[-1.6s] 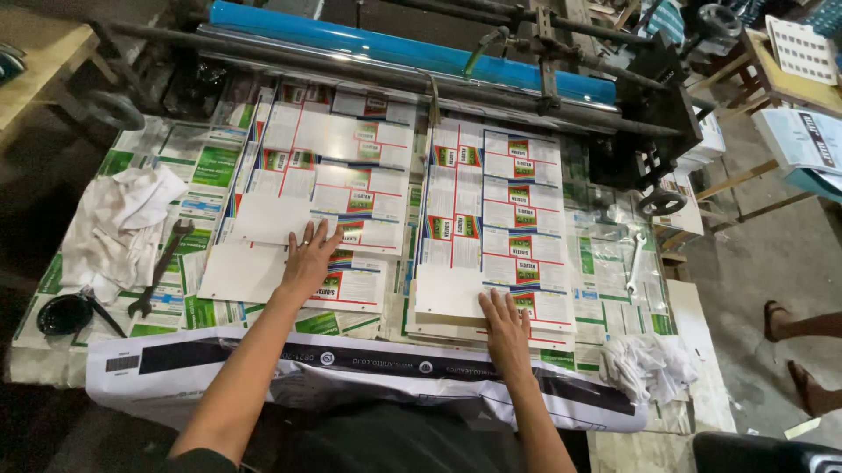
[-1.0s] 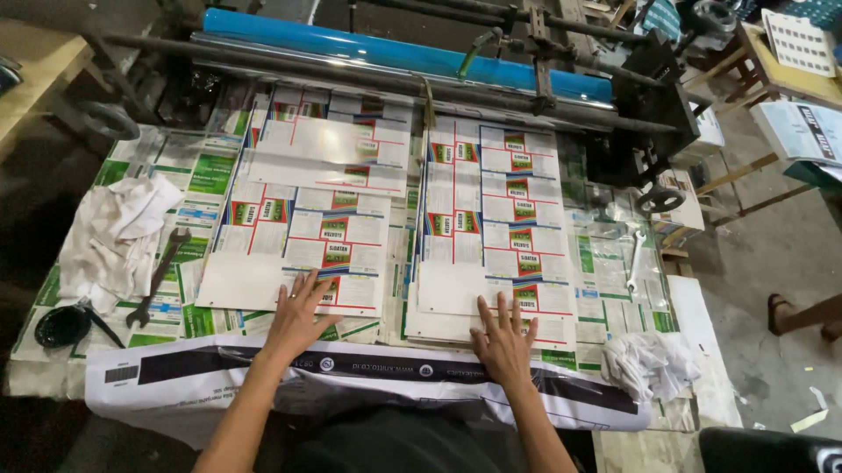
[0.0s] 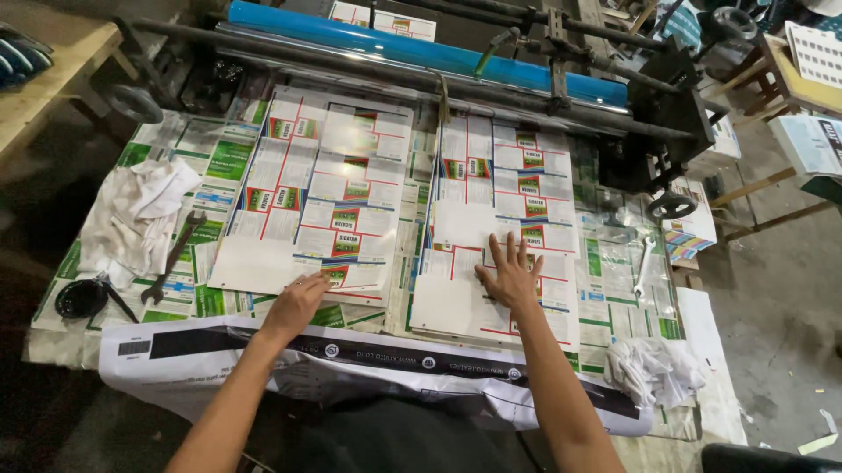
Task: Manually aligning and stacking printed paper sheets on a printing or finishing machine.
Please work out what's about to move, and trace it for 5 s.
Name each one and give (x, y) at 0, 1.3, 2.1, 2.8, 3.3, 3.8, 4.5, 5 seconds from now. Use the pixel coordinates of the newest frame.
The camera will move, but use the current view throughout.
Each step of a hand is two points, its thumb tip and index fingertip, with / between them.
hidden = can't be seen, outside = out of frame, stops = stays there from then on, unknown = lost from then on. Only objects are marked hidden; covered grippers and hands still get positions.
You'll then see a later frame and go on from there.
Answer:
printed paper sheet: (504, 166) (498, 127) hidden hidden hidden hidden hidden hidden
printed paper sheet: (322, 188) (311, 173) (321, 154) (339, 113) (339, 113) (339, 113) (339, 113) hidden
printed paper sheet: (489, 292) (492, 224) (490, 218) (496, 224) (499, 189) (502, 164) (507, 140) hidden
printed paper sheet: hidden hidden (292, 246) (292, 246) (292, 246) (308, 194) (314, 191) (324, 185)
printed paper sheet: hidden hidden hidden hidden (489, 306) (489, 306) (500, 248) (503, 227)
left hand: (322, 293)/(327, 286) (328, 280)/(335, 269) (338, 252)/(344, 242) (348, 311)/(338, 265) (338, 300)/(341, 271) (327, 285)/(332, 273) (334, 270)/(333, 266) (341, 291)/(349, 271)
right hand: (476, 267)/(493, 235) (500, 331)/(497, 313) (493, 328)/(489, 304) (475, 334)/(487, 303) (475, 302)/(493, 268) (476, 273)/(496, 240) (499, 331)/(491, 309) (501, 335)/(498, 311)

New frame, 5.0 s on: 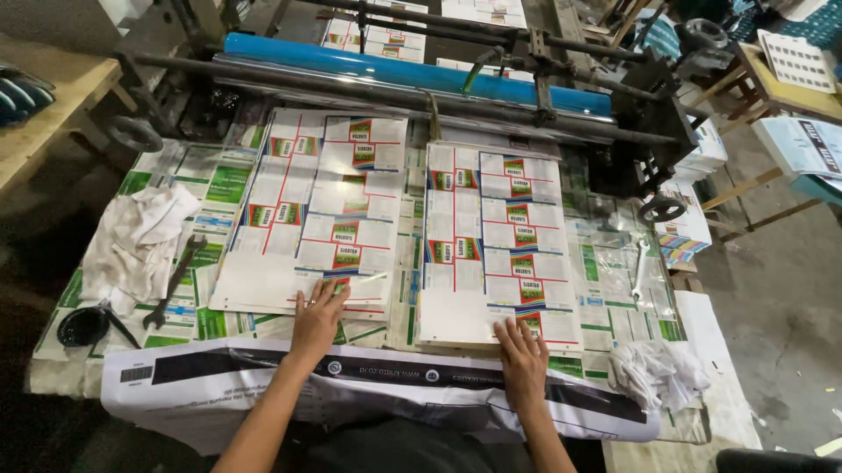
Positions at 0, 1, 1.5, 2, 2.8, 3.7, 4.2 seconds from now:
printed paper sheet: (320, 204) (322, 174) (332, 144) (332, 144) (332, 144) (332, 144) hidden
printed paper sheet: (497, 239) (492, 236) (497, 225) (496, 229) (497, 187) (499, 155) hidden
printed paper sheet: hidden (293, 271) (293, 271) (293, 271) (310, 210) (318, 202) (320, 185)
printed paper sheet: hidden hidden hidden hidden (492, 315) (492, 315) (493, 238)
left hand: (340, 308)/(347, 288) (348, 269)/(356, 251) (343, 280)/(342, 257) (342, 322)/(340, 281) (337, 306)/(331, 302) (336, 308)/(346, 285) (343, 286)/(351, 268)
right hand: (501, 347)/(497, 322) (502, 346)/(497, 322) (523, 317)/(517, 295) (477, 348)/(489, 314) (474, 292)/(487, 260) (507, 349)/(499, 326) (505, 341)/(519, 338)

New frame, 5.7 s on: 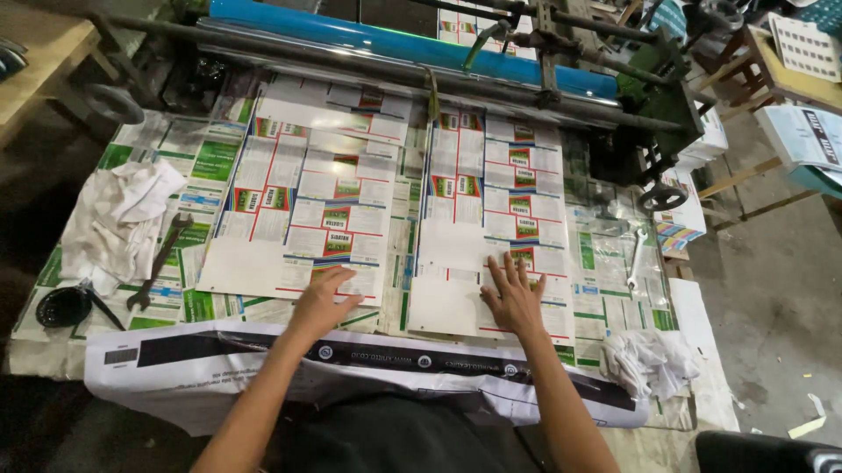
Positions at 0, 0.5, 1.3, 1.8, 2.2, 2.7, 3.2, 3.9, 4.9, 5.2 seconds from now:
printed paper sheet: (493, 181) (506, 154) (506, 154) hidden hidden hidden hidden hidden hidden hidden
stack of printed sheets: (487, 305) (491, 268) (496, 239) (477, 256) (392, 258) (291, 201) (276, 199) (318, 229) stops
printed paper sheet: hidden hidden hidden hidden hidden hidden (273, 199) (340, 235) stops
left hand: (361, 299)/(353, 272) (419, 306)/(415, 308) (431, 291)/(428, 285) (409, 306)/(405, 291) (292, 298)/(296, 279) (200, 260)/(196, 248) (292, 329)/(288, 270) (385, 427)/(303, 285) (235, 211)/(180, 130) (220, 358)/(144, 288)
right hand: (483, 290)/(492, 259) (543, 280)/(573, 271) (559, 293)/(584, 293) (544, 336)/(559, 349) (463, 339)/(472, 325) (353, 266)/(368, 257) (439, 346)/(442, 294) (618, 316)/(656, 271) (619, 271)/(653, 237) (616, 318)/(647, 281)

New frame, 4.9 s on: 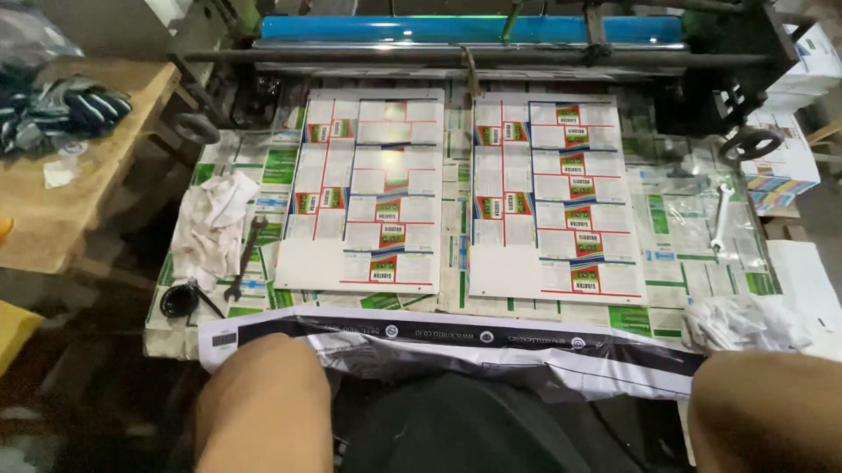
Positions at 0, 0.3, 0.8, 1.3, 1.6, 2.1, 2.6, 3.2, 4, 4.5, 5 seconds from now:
printed paper sheet: (366, 187) (366, 187) (366, 187) (352, 209) (356, 202) (347, 198) (350, 184) (364, 152) (388, 9) stops
printed paper sheet: (553, 191) (553, 191) (553, 191) (553, 191) (547, 197) (541, 187) (536, 195) (543, 196) (532, 167) (539, 149) (528, 115)
printed paper sheet: hidden hidden hidden hidden hidden hidden hidden (305, 247) (305, 247) (330, 208) (333, 197)
left hand: (255, 206)/(199, 142) (243, 331)/(171, 275) (387, 269)/(374, 229) (375, 305)/(377, 267) (371, 289)/(377, 274) (364, 276)/(364, 252) (378, 278)/(381, 254) (386, 234)/(389, 209) (377, 304)/(376, 264) (370, 288)/(378, 265) (377, 292)/(382, 266)
right hand: (676, 229)/(715, 186) (674, 281)/(708, 237) (538, 320)/(544, 264) (551, 312)/(542, 287) (560, 299)/(549, 294) (568, 275)/(573, 266) (543, 307)/(539, 285) (562, 287)/(554, 266) (541, 271)/(534, 251) (540, 238)/(539, 219) (540, 309)/(528, 275)

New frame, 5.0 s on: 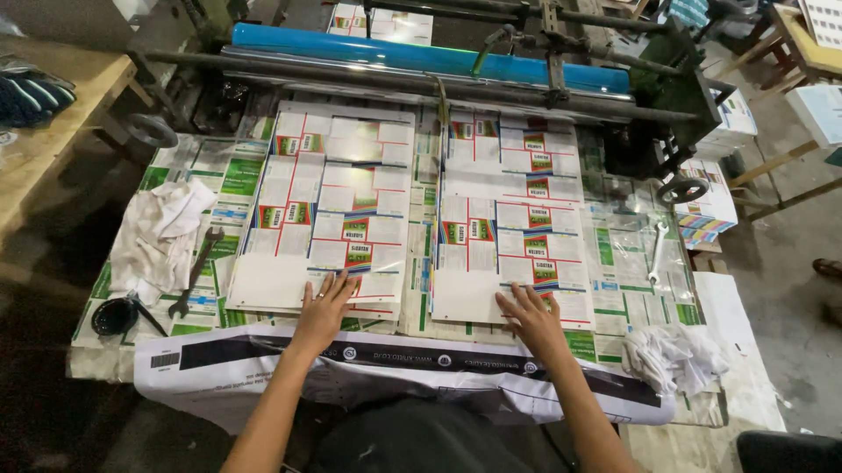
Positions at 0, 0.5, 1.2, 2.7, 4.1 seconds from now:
printed paper sheet: (329, 201) (326, 188) (333, 167) (373, 31) hidden
printed paper sheet: (510, 252) (485, 234) (497, 217) (510, 180) (505, 128)
printed paper sheet: hidden (306, 291) (306, 291) (326, 204) (338, 181)
printed paper sheet: hidden hidden hidden (508, 293) (508, 218)
left hand: (347, 305)/(354, 278) (354, 284)/(358, 259) (358, 249)/(358, 222) (338, 298)/(335, 289) (356, 273)/(362, 258)
right hand: (507, 326)/(497, 293) (517, 312)/(508, 302) (529, 290)/(520, 264) (508, 263)/(503, 243) (526, 301)/(527, 295)

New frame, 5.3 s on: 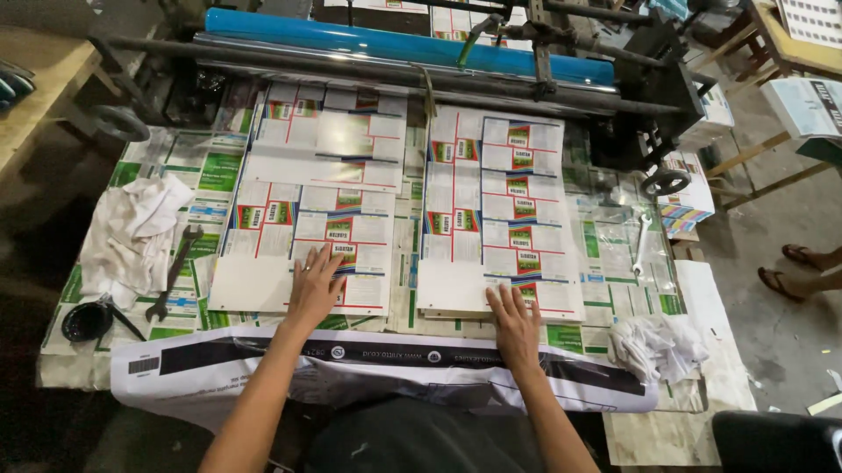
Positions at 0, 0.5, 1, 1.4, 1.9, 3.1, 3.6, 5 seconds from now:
printed paper sheet: (497, 208) (495, 192) (501, 176) (493, 158) (493, 158) hidden hidden hidden
printed paper sheet: (307, 244) (307, 244) (313, 212) (312, 204) (314, 193) (319, 146) (325, 126) hidden
printed paper sheet: hidden (493, 307) (493, 307) (493, 307) (493, 307) (485, 225) (491, 205) (489, 147)
printed paper sheet: hidden hidden hidden hidden hidden (281, 258) (281, 258) (305, 205)
left hand: (342, 278)/(339, 253) (335, 323)/(336, 282) (328, 320)/(337, 290) (324, 304)/(338, 280) (332, 292)/(340, 269) (340, 251)/(342, 224) (334, 322)/(338, 285) (330, 299)/(333, 273)
right hand: (497, 315)/(490, 290) (496, 285)/(494, 261) (496, 259)/(494, 237) (484, 291)/(491, 258) (498, 326)/(487, 301) (503, 311)/(495, 287) (494, 297)/(492, 272) (499, 321)/(489, 292)

